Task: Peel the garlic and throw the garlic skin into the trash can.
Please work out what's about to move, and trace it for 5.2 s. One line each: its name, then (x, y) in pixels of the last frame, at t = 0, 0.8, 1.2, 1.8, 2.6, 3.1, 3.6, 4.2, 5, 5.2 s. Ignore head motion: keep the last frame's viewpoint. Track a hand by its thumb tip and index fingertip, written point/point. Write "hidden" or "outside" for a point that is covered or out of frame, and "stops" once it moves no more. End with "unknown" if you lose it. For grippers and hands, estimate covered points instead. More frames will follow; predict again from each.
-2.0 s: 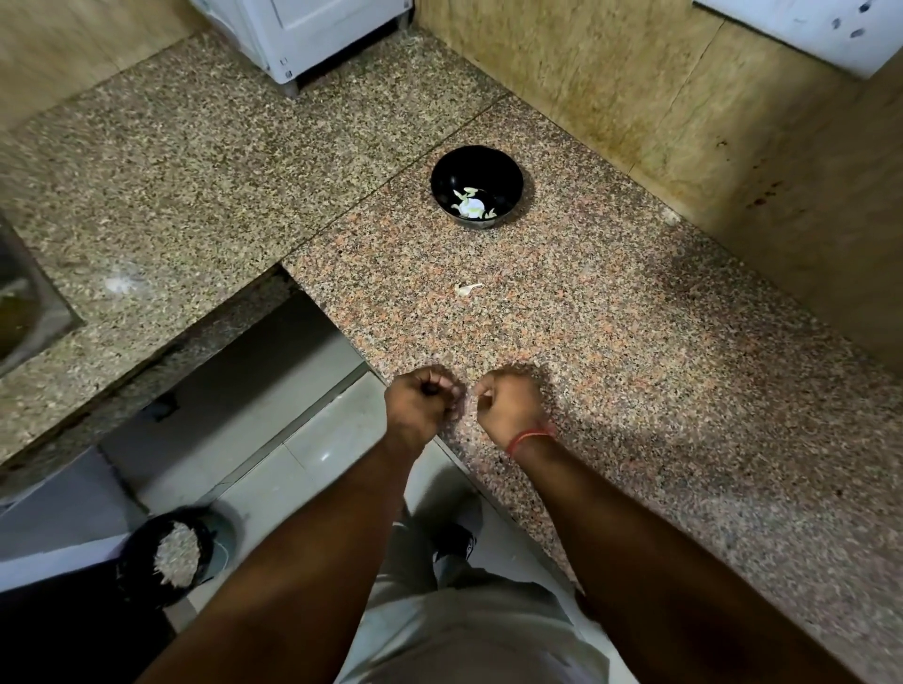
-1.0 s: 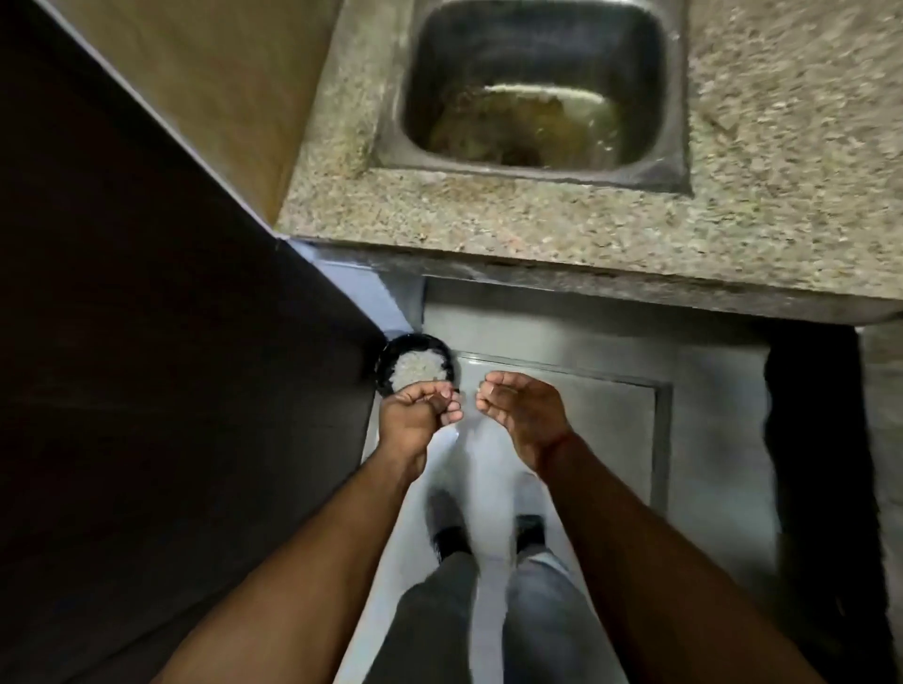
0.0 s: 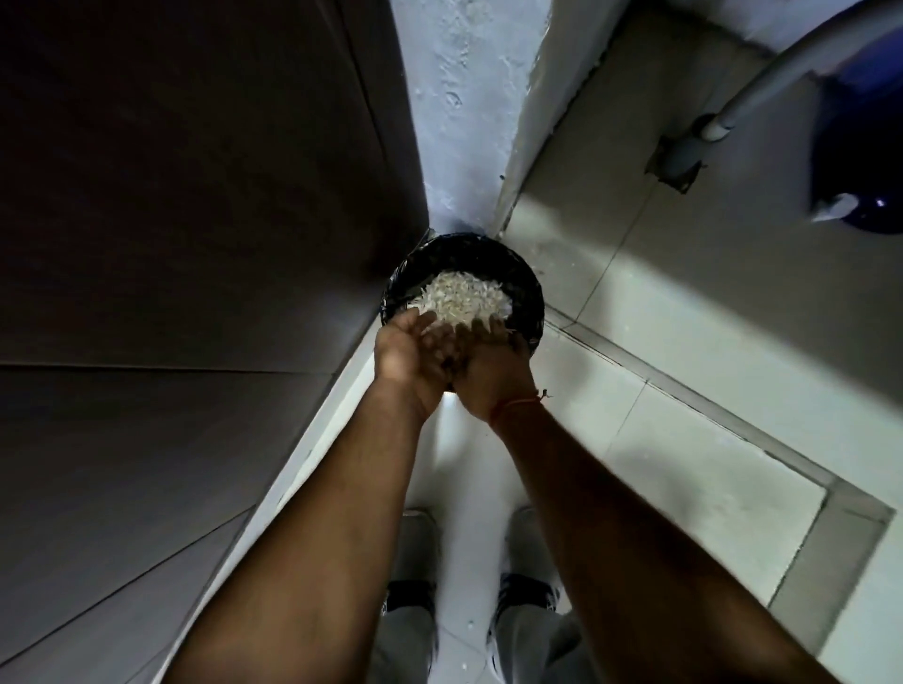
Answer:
left hand: (426, 321)/(444, 319) (429, 321)/(440, 308) (739, 453)/(575, 318) unknown
right hand: (446, 361)/(453, 326) (478, 367)/(484, 317) (762, 540)/(777, 314) unknown

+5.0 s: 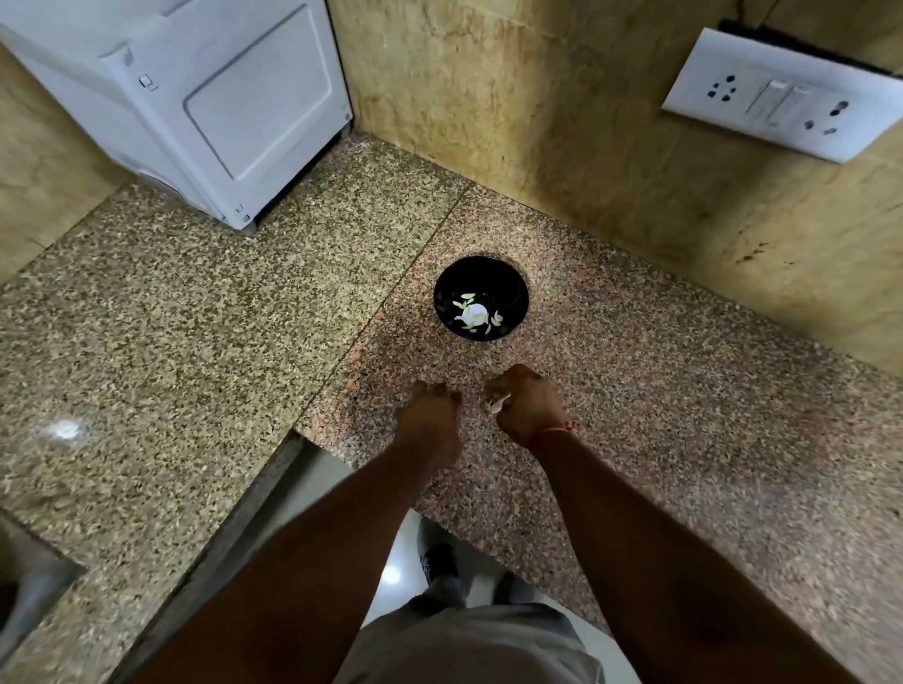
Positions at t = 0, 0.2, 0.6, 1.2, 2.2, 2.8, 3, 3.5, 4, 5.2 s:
garlic piece with stalk: (497, 405) (496, 411) (501, 430) (548, 431) (571, 423) (569, 418) (572, 414) (571, 430) (566, 451) (580, 450)
garlic clove: hidden hidden hidden hidden hidden hidden hidden (546, 421) (536, 444) (574, 546)
left hand: (444, 450)/(451, 398) (444, 448)/(453, 402) (494, 438)/(499, 436) (554, 442)/(548, 442) (559, 440)/(564, 436) (557, 441)/(569, 436) (557, 432)/(564, 427) (536, 439)/(536, 430) (516, 453)/(526, 454) (571, 555)/(573, 559)
right hand: (506, 410)/(489, 395) (497, 416)/(492, 407) (503, 438)/(507, 442) (552, 445)/(551, 437) (584, 439)/(579, 427) (577, 435)/(572, 425) (577, 431)/(571, 422) (575, 445)/(572, 443) (569, 456)/(570, 449) (591, 546)/(586, 546)

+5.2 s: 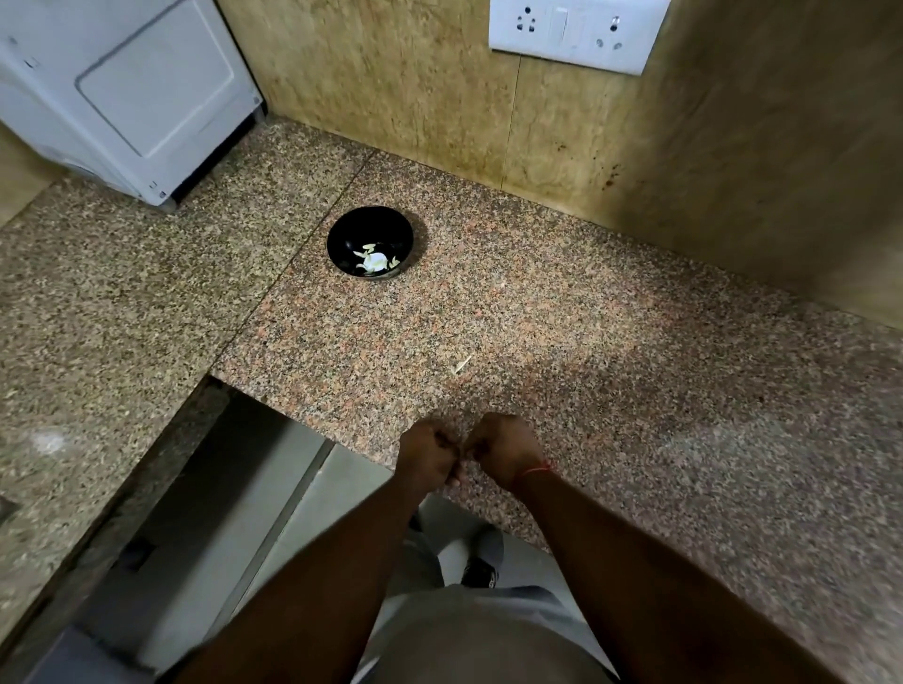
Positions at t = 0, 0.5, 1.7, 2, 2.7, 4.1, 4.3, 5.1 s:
garlic clove: (460, 450) (459, 451) (467, 447) (463, 444) (437, 421) (457, 460) (459, 458) (467, 447)
thin garlic clove: hidden hidden hidden hidden (452, 413) (427, 400) stops
left hand: (457, 457)/(456, 458) (452, 462)/(449, 464) (461, 459)/(458, 462) (458, 446)/(457, 454) (431, 420)/(434, 424) (444, 457)/(446, 459) (447, 460)/(444, 462) (457, 455)/(461, 460)
right hand: (476, 448)/(475, 452) (477, 453)/(472, 453) (474, 455)/(475, 451) (467, 454)/(465, 441) (458, 425)/(459, 414) (478, 459)/(472, 462) (478, 458)/(472, 462) (479, 458)/(473, 454)

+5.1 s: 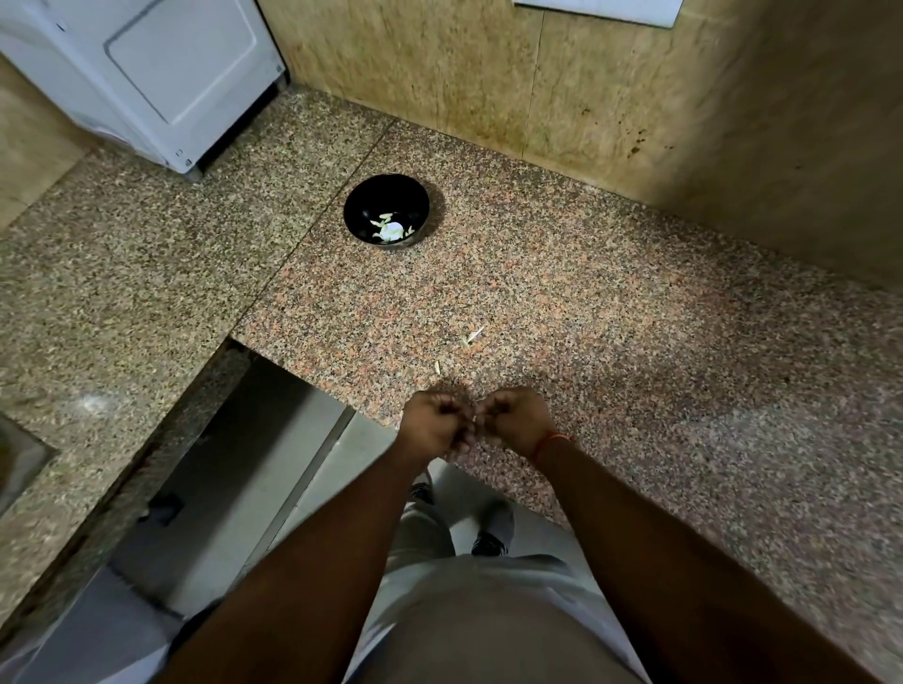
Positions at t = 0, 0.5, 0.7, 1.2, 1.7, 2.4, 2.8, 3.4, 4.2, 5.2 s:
garlic clove: (476, 415) (479, 407) (478, 405) (481, 404) (480, 392) (508, 393) (514, 406) (510, 390) (508, 382) (512, 371)
left hand: (465, 421)/(468, 426) (470, 417)/(470, 413) (466, 415)/(465, 416) (470, 405)/(473, 414) (472, 396)/(476, 406) (462, 399)/(471, 410) (493, 401)/(496, 414) (500, 395)/(505, 399) (498, 387)/(499, 396) (499, 379)/(499, 384)
right hand: (487, 426)/(481, 421) (488, 413)/(485, 401) (488, 412)/(483, 394) (490, 409)/(488, 401) (490, 396)/(489, 381) (520, 400)/(516, 391) (524, 408)/(518, 394) (520, 399)/(516, 391) (524, 388)/(516, 383) (525, 384)/(518, 375)

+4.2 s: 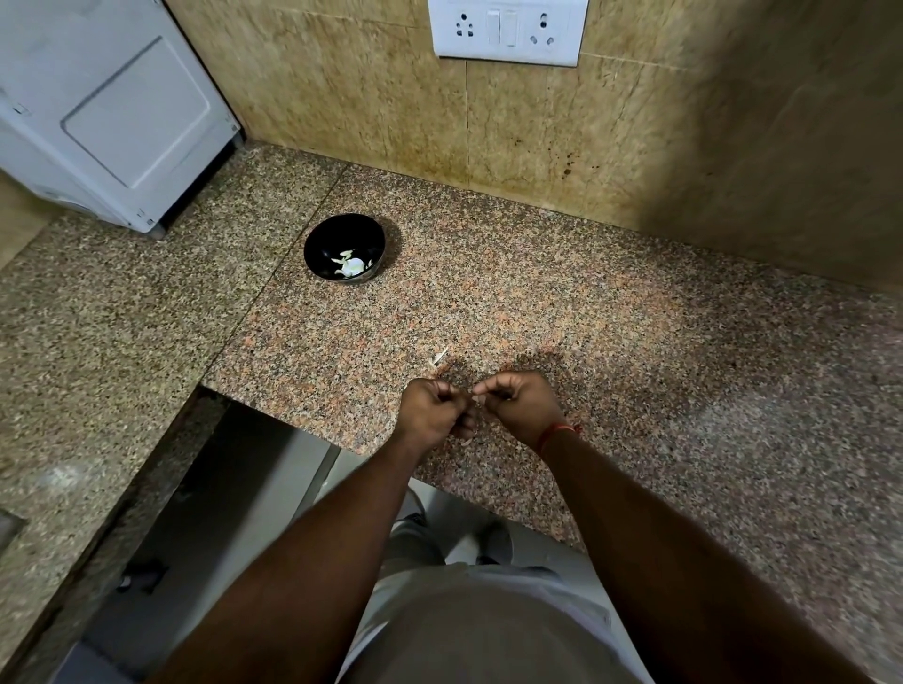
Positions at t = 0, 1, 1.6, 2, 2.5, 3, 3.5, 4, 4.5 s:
garlic clove: (473, 396) (474, 385) (476, 386) (481, 377) (478, 390) (479, 394) (473, 381) (488, 373) (506, 380)
bits of garlic skin: hidden hidden hidden hidden hidden hidden hidden (471, 377) (489, 405)
left hand: (464, 402)/(465, 411) (464, 394)/(464, 399) (463, 393)/(465, 396) (454, 403)/(460, 410) (468, 397)/(472, 399) (468, 400)/(469, 405) (469, 392)/(466, 390) (462, 387)/(464, 386) (470, 402)/(478, 414)
right hand: (488, 400)/(479, 396) (487, 396)/(480, 388) (486, 386)/(481, 381) (490, 378)/(489, 374) (488, 393)/(487, 389) (491, 395)/(483, 395) (485, 394)/(481, 386) (490, 387)/(488, 381) (508, 392)/(500, 393)

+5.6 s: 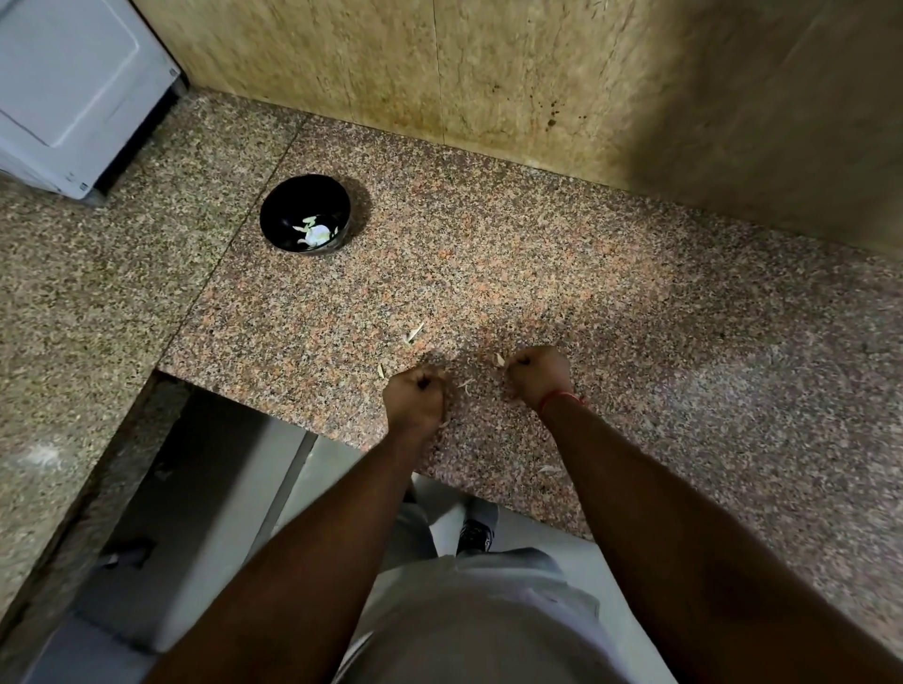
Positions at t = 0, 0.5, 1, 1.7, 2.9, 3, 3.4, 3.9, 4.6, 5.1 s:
bits of garlic skin: (467, 384) (467, 384) (467, 384) (467, 384) (454, 419) (451, 421) (379, 447) (179, 670) outside outside
left hand: (442, 379)/(448, 387) (450, 422)/(453, 410) (433, 435)/(440, 436) (424, 429)/(430, 421) (415, 431)/(417, 426) (409, 430)/(413, 433) (350, 469)/(361, 472) outside outside outside
right hand: (520, 370)/(506, 376) (517, 389)/(512, 386) (550, 472)/(542, 459) (493, 424)/(477, 407) (461, 420)/(447, 427) (456, 423)/(441, 428) (384, 456)/(376, 453) (161, 680)/(164, 663) outside outside

